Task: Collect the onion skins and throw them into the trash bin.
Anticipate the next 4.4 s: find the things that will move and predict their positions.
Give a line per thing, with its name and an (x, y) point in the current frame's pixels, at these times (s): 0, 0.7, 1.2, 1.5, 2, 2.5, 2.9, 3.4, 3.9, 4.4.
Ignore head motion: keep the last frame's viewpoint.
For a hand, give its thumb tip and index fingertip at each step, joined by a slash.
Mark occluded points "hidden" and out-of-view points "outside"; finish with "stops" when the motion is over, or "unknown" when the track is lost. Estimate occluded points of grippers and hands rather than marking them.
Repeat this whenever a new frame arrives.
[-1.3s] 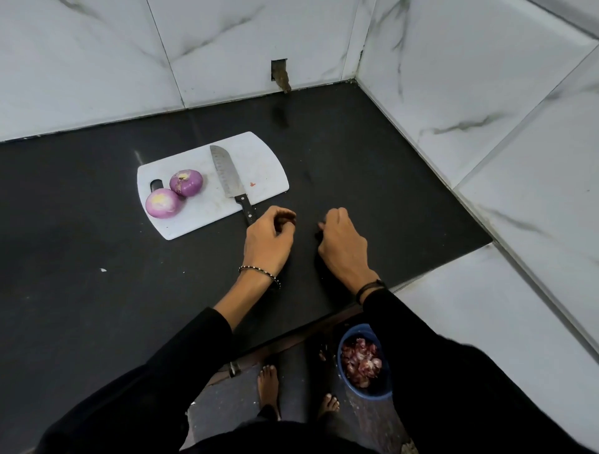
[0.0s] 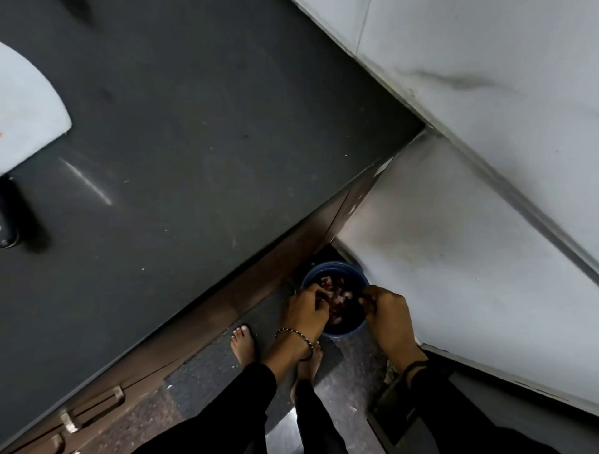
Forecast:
left hand: (322, 302)/(325, 296) (332, 293)/(334, 281) (335, 298)/(334, 280) (301, 294)/(306, 269) (101, 250)/(94, 219) (43, 242)/(43, 216) (39, 250)/(40, 230) (74, 257)/(75, 235) (189, 262)/(197, 237) (111, 263)/(107, 241)
right hand: (369, 308)/(362, 295) (367, 294)/(365, 288) (357, 292)/(360, 286) (321, 287)/(328, 288) (197, 224)/(195, 168) (149, 226)/(133, 159) (148, 371)/(101, 313) (125, 310)/(163, 228) (296, 297)/(313, 266) (139, 269)/(168, 260)

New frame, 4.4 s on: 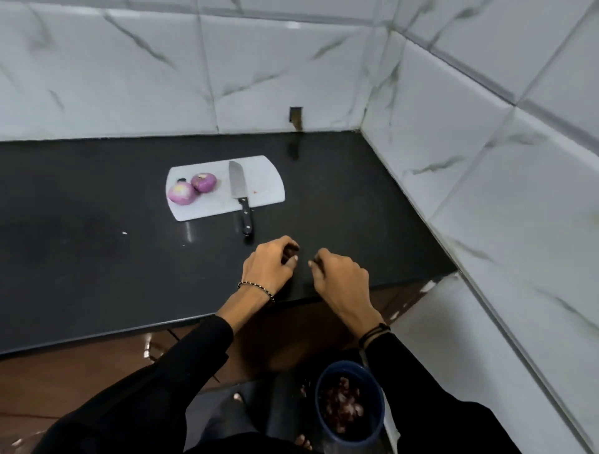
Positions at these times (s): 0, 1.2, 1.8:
black-handled kitchen knife: (241, 194) (270, 192) (257, 191)
left hand: (295, 255)/(297, 246) (196, 201)/(198, 194) (193, 205)/(195, 196)
right hand: (311, 260)/(319, 263) (264, 216)/(272, 203) (258, 218)/(268, 209)

